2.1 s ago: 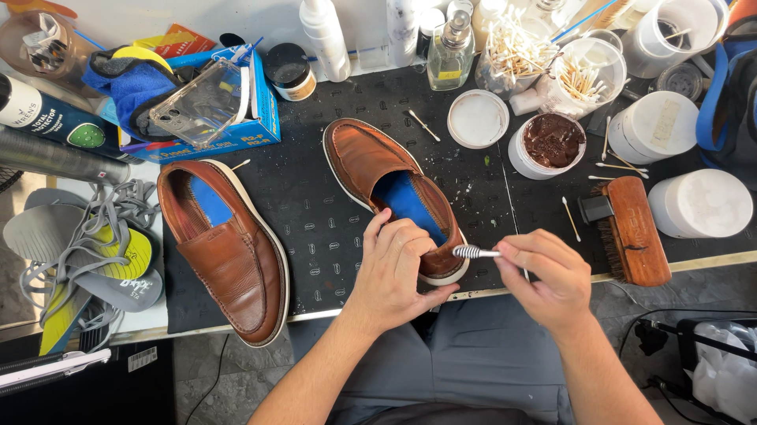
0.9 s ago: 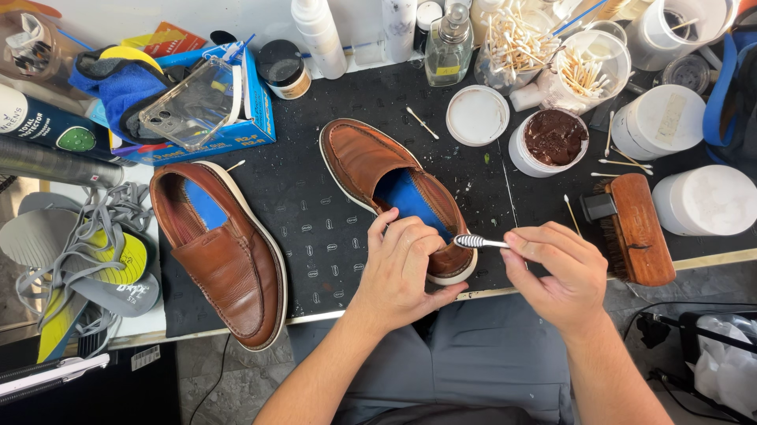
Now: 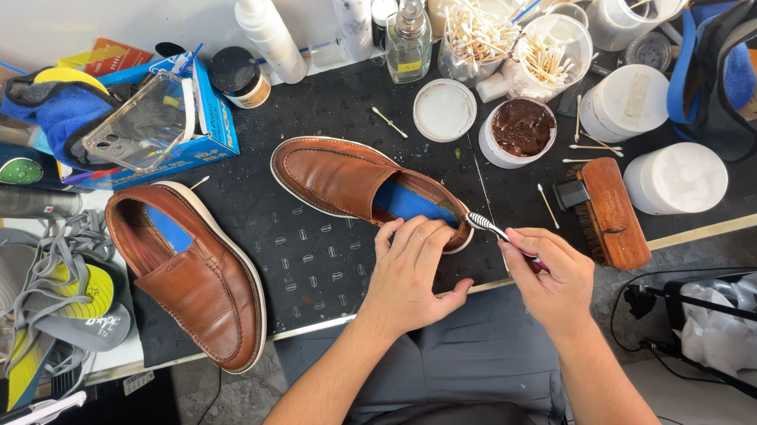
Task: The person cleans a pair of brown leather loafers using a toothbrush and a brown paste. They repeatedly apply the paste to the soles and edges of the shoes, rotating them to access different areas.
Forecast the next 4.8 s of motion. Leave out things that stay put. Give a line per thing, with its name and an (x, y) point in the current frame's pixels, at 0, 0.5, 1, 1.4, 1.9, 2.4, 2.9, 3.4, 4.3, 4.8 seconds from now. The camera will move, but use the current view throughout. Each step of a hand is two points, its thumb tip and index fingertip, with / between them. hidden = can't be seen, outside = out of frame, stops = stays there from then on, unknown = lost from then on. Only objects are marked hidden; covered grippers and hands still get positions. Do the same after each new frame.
brown leather loafer: (369, 191) (371, 188) (376, 189) (377, 183) (383, 189) (377, 190) (377, 188) (376, 190) (381, 186) (343, 170)
white and pink toothbrush: (509, 241) (505, 242) (510, 254) (526, 226) (511, 221) (490, 220) (466, 232) (512, 228) (553, 192) (566, 158)
left hand: (468, 286)/(451, 229) (462, 291)/(448, 228) (383, 241)/(380, 214) (375, 234)/(388, 147) (379, 230)/(395, 120) (376, 234)/(385, 132) (373, 235)/(387, 128) (366, 234)/(396, 126) (478, 263)/(421, 220) (372, 274)/(347, 230)
right hand: (504, 248)/(509, 235) (499, 247)/(499, 236) (506, 262)/(507, 249) (519, 250)/(524, 221) (511, 250)/(517, 216) (480, 240)/(487, 218) (473, 246)/(479, 225) (510, 248)/(514, 223) (559, 205)/(558, 188) (572, 167)/(580, 160)

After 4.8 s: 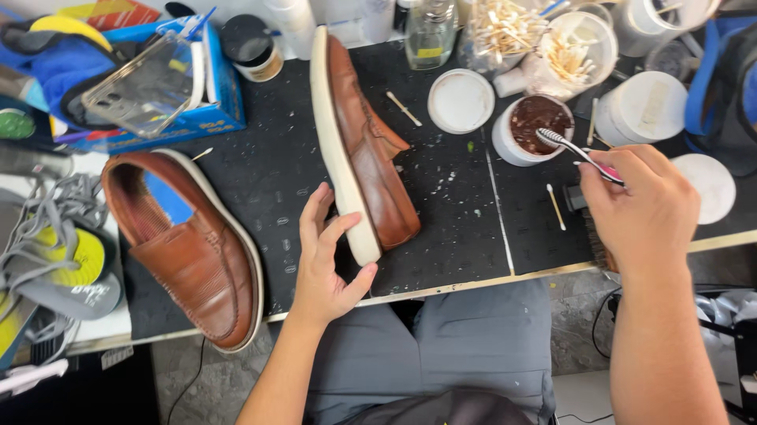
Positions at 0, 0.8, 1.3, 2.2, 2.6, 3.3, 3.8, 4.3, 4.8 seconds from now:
brown leather loafer: (358, 151) (360, 156) (361, 153) (362, 149) (364, 147) (367, 155) (383, 183) (405, 209) (398, 204)
white and pink toothbrush: (588, 159) (440, 243) (439, 233) (447, 232) (442, 211) (474, 270) (558, 247) (562, 238) (514, 201)
left hand: (377, 262)/(357, 214) (384, 265)/(365, 219) (385, 266)/(368, 219) (384, 263)/(368, 217) (384, 263)/(367, 217) (370, 236)/(323, 186) (398, 240)/(377, 196) (388, 340)/(374, 320) (210, 301)/(137, 291)
right hand: (592, 169)/(602, 162) (440, 242)/(443, 236) (443, 238)/(448, 231) (444, 234)/(449, 226) (442, 221)/(446, 212) (474, 276)/(478, 265) (545, 264)/(552, 236) (550, 241)/(545, 239) (514, 197)/(513, 192)

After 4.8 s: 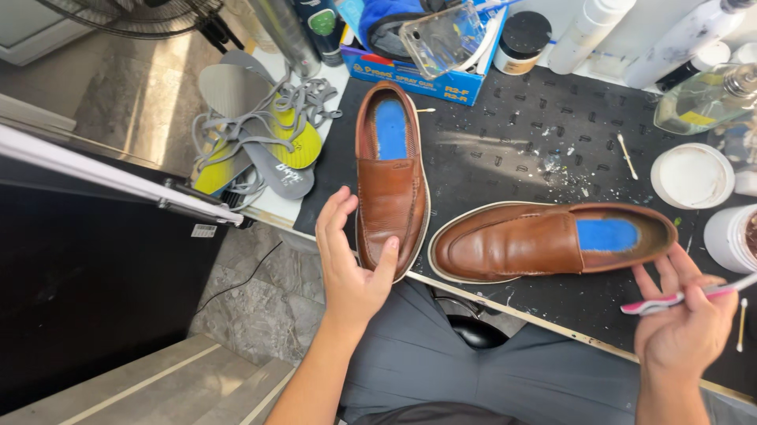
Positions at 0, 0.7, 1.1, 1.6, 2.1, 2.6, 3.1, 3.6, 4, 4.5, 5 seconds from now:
brown leather loafer: (550, 241) (566, 259) (582, 256) (549, 262) (535, 231) (555, 216) (576, 224) (575, 229) (575, 227) (581, 227) (585, 230)
white and pink toothbrush: (692, 295) (709, 293) outside outside outside (602, 289) (622, 270) (575, 298) (558, 306) (558, 308) (612, 287)
left hand: (391, 239)/(352, 200) (534, 358)/(493, 270) (551, 345)/(523, 235) (542, 382)/(536, 338) (508, 321)/(475, 263) (516, 287)/(465, 221) (510, 297)/(491, 241) (509, 304)/(497, 251) (504, 299)/(487, 251) (516, 296)/(499, 244) (512, 297)/(504, 250)
right hand: (694, 291)/(697, 286) (679, 299)/(680, 291) outside outside outside (599, 305)/(606, 275) (616, 297)/(624, 268) (591, 311)/(597, 288) (556, 323)/(561, 300) (568, 319)/(572, 299) (609, 302)/(617, 288)

